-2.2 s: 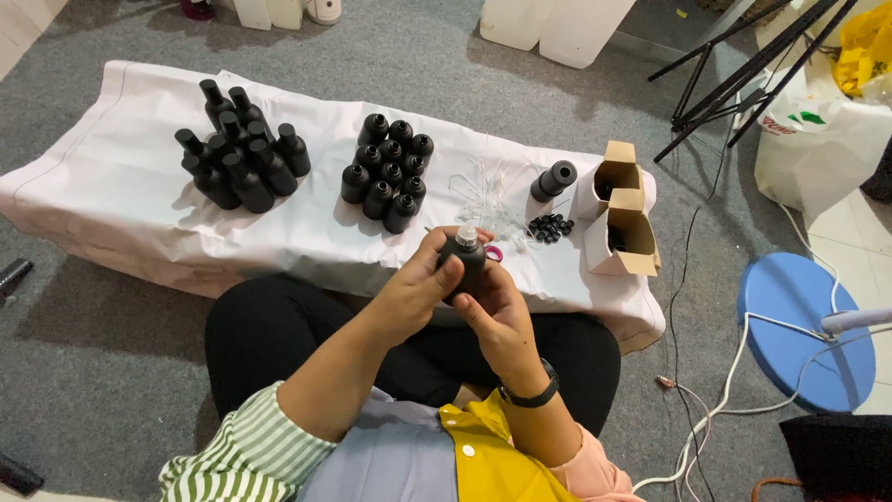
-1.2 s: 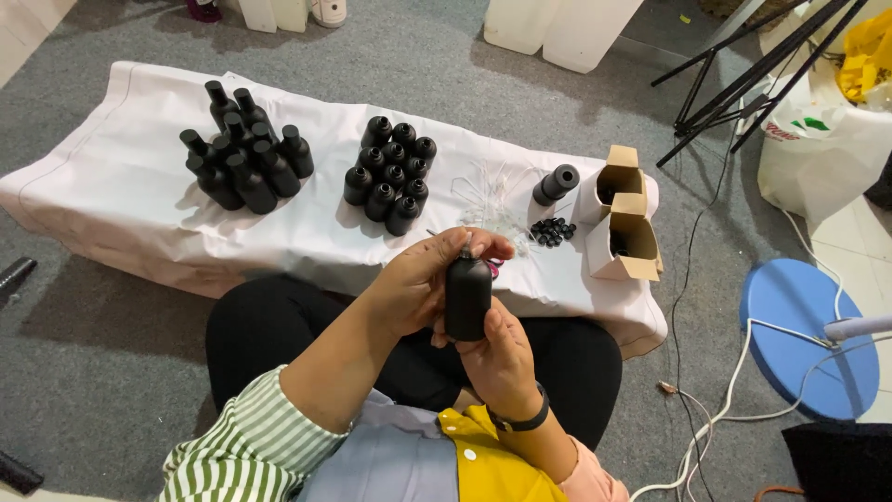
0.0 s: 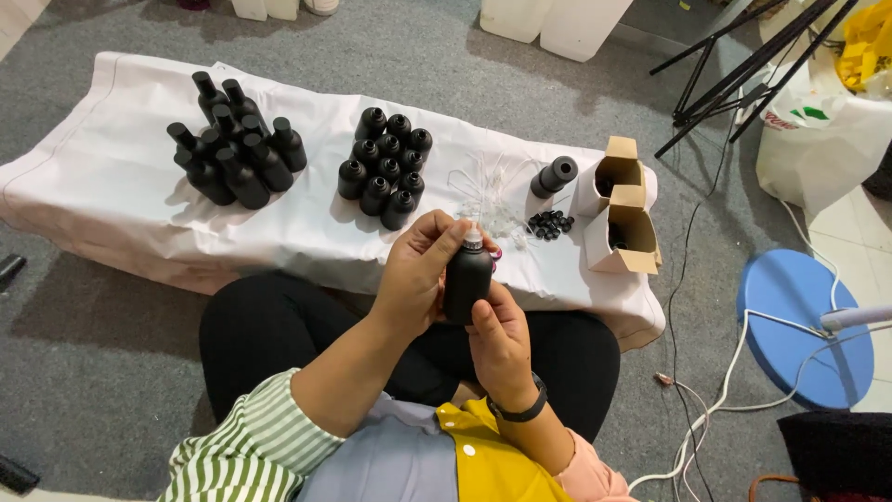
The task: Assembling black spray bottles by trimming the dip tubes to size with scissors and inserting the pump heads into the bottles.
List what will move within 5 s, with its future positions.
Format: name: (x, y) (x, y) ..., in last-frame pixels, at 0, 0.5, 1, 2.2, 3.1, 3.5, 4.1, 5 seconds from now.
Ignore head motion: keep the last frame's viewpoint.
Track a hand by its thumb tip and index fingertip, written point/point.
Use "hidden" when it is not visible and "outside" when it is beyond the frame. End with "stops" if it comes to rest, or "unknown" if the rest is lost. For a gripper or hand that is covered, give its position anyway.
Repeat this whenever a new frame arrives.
matte black bottle with clear pump: (467, 283) (454, 260) (420, 246) (421, 249) (423, 252) (425, 254) (429, 251) (437, 269)
left hand: (466, 220)/(460, 244) (463, 246)/(450, 216) (404, 237)/(424, 203) (403, 236)/(436, 202) (409, 240)/(439, 209) (412, 241)/(442, 209) (418, 243)/(444, 200) (454, 290)/(461, 235)
right hand: (486, 302)/(469, 277) (472, 286)/(445, 285) (605, 171)/(604, 171) (622, 175)/(613, 173) (613, 179)/(606, 173) (618, 171)/(617, 167) (618, 174)/(611, 164) (477, 248)/(475, 235)

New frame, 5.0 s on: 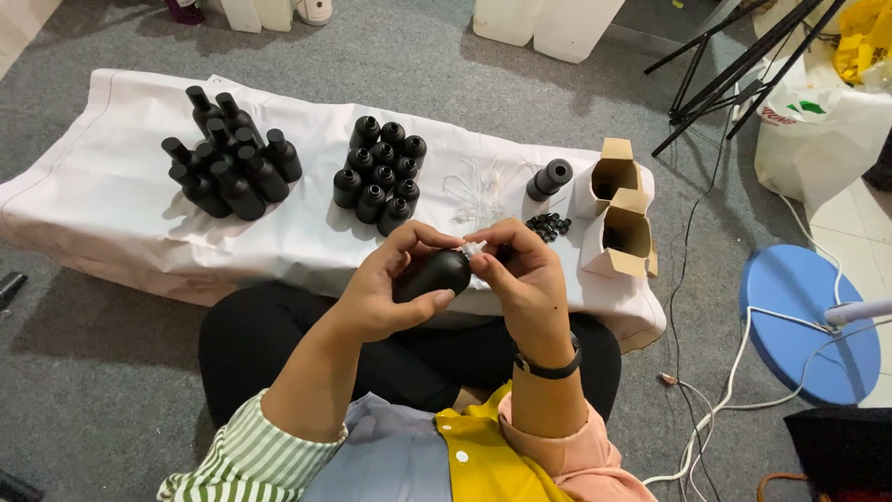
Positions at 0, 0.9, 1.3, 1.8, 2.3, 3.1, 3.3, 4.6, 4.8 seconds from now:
matte black bottle with clear pump: (431, 278) (428, 286) (417, 285) (419, 290) (417, 292) (413, 293) (414, 294) (414, 305) (412, 306)
small black collar cap: hidden (493, 259) (490, 257) (493, 252) (478, 253) (467, 259) (467, 262) (465, 280) (465, 282)
left hand: (448, 299)/(454, 243) (447, 290)/(458, 250) (434, 292)/(449, 244) (437, 298)/(453, 250) (433, 301)/(449, 255) (428, 300)/(444, 256) (430, 301)/(443, 258) (421, 303)/(439, 274) (416, 299)/(437, 277)
right hand: (470, 255)/(468, 242) (505, 249)/(472, 226) (505, 259)/(498, 234) (515, 246)/(501, 249) (490, 255)/(492, 256) (473, 260)/(482, 260) (474, 261)/(482, 261) (468, 274)/(471, 267) (468, 277)/(470, 270)

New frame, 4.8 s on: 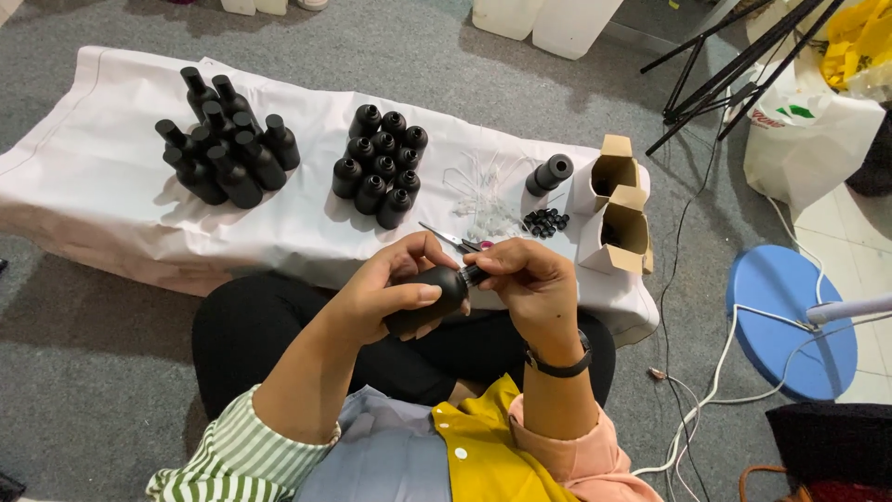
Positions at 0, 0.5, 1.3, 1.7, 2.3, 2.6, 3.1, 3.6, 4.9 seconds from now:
matte black bottle with clear pump: (425, 297) (423, 306) (438, 269) (409, 253) (392, 240) (415, 238) (421, 250) (422, 248) (442, 248)
small black collar cap: (475, 275) (476, 286) (481, 238) (447, 226) (435, 227) (468, 234) (475, 251) hidden hidden
black cylindrical pressing tool: (549, 174) (549, 174) (549, 174) (549, 174) (547, 191) (535, 228) (523, 252) (516, 274) (460, 318)
left hand: (431, 290)/(450, 269) (428, 296)/(447, 280) (442, 253)/(445, 242) (414, 238)/(417, 231) (395, 218)/(390, 225) (425, 225)/(414, 219) (443, 249)/(423, 229) (449, 251)/(430, 232) (464, 182)/(441, 211)
right hand: (477, 270)/(481, 263) (477, 279)/(480, 276) (491, 261)/(500, 203) (545, 187)/(559, 141) (590, 177)/(554, 196) (577, 212)/(534, 230) (573, 239)/(540, 227) (510, 311)/(514, 252) (449, 335)/(463, 300)

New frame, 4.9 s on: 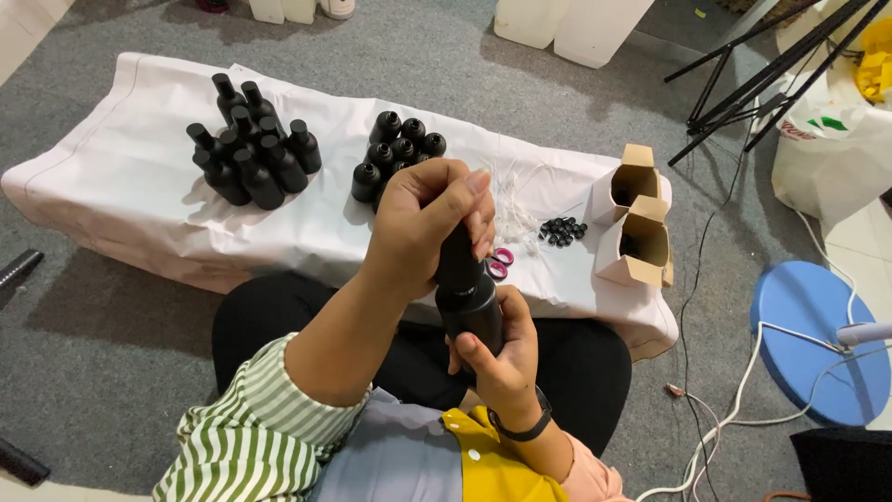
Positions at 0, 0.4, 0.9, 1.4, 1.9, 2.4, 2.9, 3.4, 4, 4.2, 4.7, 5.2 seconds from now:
matte black bottle with clear pump: (456, 251) (459, 263) (454, 269) (450, 276) (445, 277) (452, 240) (467, 248) (477, 266) (468, 271) (462, 277) (445, 273) (462, 295)
black cylindrical pressing tool: (471, 321) (471, 337) (467, 348) (466, 361) (467, 357) (471, 327) (477, 315) (483, 333) (471, 359) (470, 367) (491, 335) (556, 258)
left hand: (480, 185)/(455, 214) (481, 194)/(457, 222) (486, 206)/(458, 233) (487, 219)/(456, 246) (465, 220)/(438, 250) (457, 213)/(454, 189) (484, 158)/(485, 212) (510, 182)/(494, 231) (504, 185)/(469, 241) (500, 191)/(459, 245) (435, 213)/(446, 268) (437, 292)/(460, 298)
right hand: (460, 338)/(475, 304) (470, 345)/(468, 305) (491, 344)/(451, 316) (510, 343)/(433, 349) (504, 321)/(443, 365) (490, 353)/(448, 302) (447, 347)/(481, 276) (468, 352)/(476, 301) (490, 362)/(445, 333) (493, 366)/(433, 334) (536, 333)/(478, 316) (582, 251)/(580, 208)

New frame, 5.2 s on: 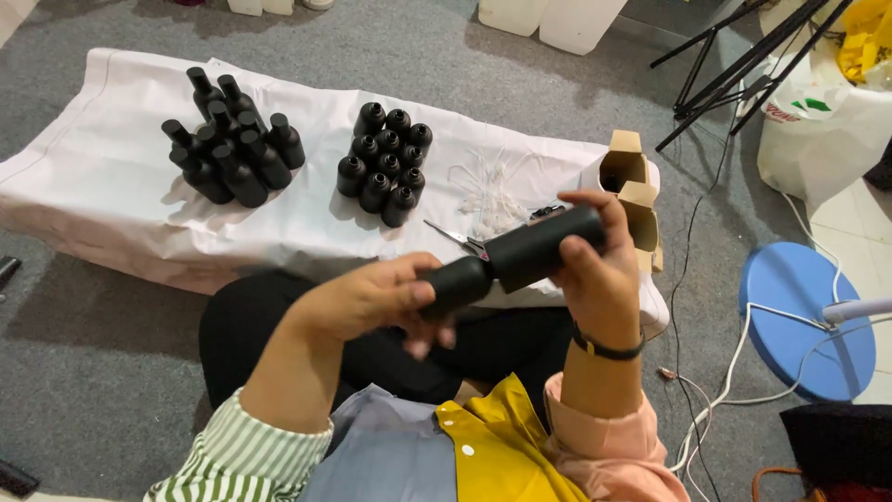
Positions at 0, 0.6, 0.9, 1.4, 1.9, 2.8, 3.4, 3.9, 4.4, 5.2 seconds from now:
matte black bottle with clear pump: (452, 287) (480, 294) (477, 300) (461, 287) (456, 296) (463, 300) (460, 308) (460, 313) (456, 291) (458, 320)
black cylindrical pressing tool: (545, 247) (533, 201) (520, 209) (506, 209) (519, 205) (512, 212) (509, 220) (488, 225) (499, 217) (525, 246)
left hand: (427, 285)/(450, 290) (503, 288)/(499, 305) (504, 298)/(494, 311) (486, 289)/(473, 299) (439, 262)/(485, 278) (481, 294)/(492, 277) (474, 304)/(493, 296) (478, 301)/(481, 302) (478, 286)/(476, 272) (472, 325)/(485, 324)
right hand: (571, 239)/(568, 196) (560, 159)/(529, 157) (538, 171)/(511, 167) (518, 163)/(498, 173) (566, 186)/(536, 160) (589, 169)/(504, 144) (520, 200)/(495, 178) (486, 197)/(468, 189) (547, 180)/(489, 172) (565, 220)/(531, 205)

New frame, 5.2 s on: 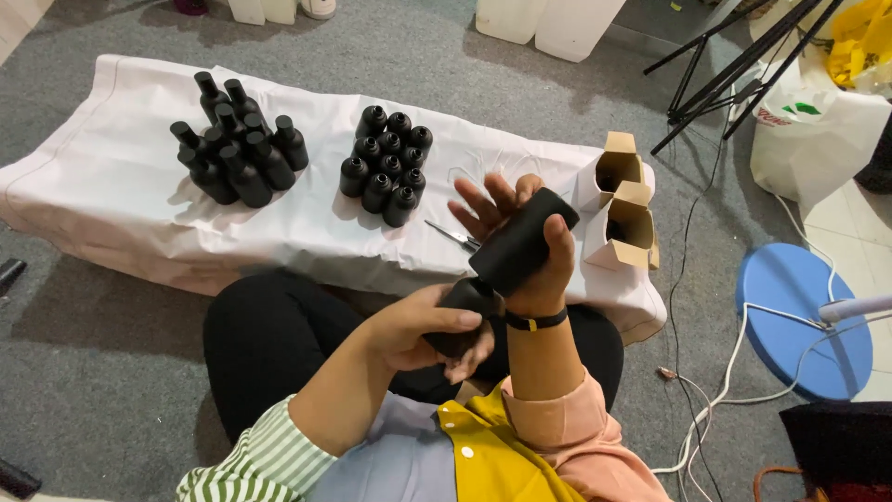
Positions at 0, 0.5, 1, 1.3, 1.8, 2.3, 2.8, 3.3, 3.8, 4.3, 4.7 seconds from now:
matte black bottle with clear pump: (459, 315) (449, 313) (452, 309) (455, 305) (458, 324) (455, 312) (453, 297) (454, 289) (447, 328) (443, 350) (445, 341)
black cylindrical pressing tool: (523, 241) (498, 247) (500, 258) (518, 238) (526, 244) (515, 231) (509, 239) (517, 228) (507, 253) (508, 272) (498, 260)
left hand: (472, 319)/(485, 318) (474, 320)/(469, 312) (475, 313)/(463, 307) (463, 279)/(477, 304) (474, 322)/(494, 288) (476, 312)/(488, 286) (480, 310)/(460, 281) (480, 300)/(466, 271) (464, 307)/(468, 291) (456, 320)/(478, 305) (461, 318)/(470, 304)
right hand: (561, 215)/(529, 202) (508, 209)/(504, 200) (515, 215)/(513, 228) (566, 220)/(519, 193) (583, 257)/(507, 188) (539, 225)/(511, 185) (521, 226)/(517, 199) (535, 248)/(535, 196) (507, 292)/(503, 210) (514, 303)/(493, 226) (503, 287)/(480, 240)

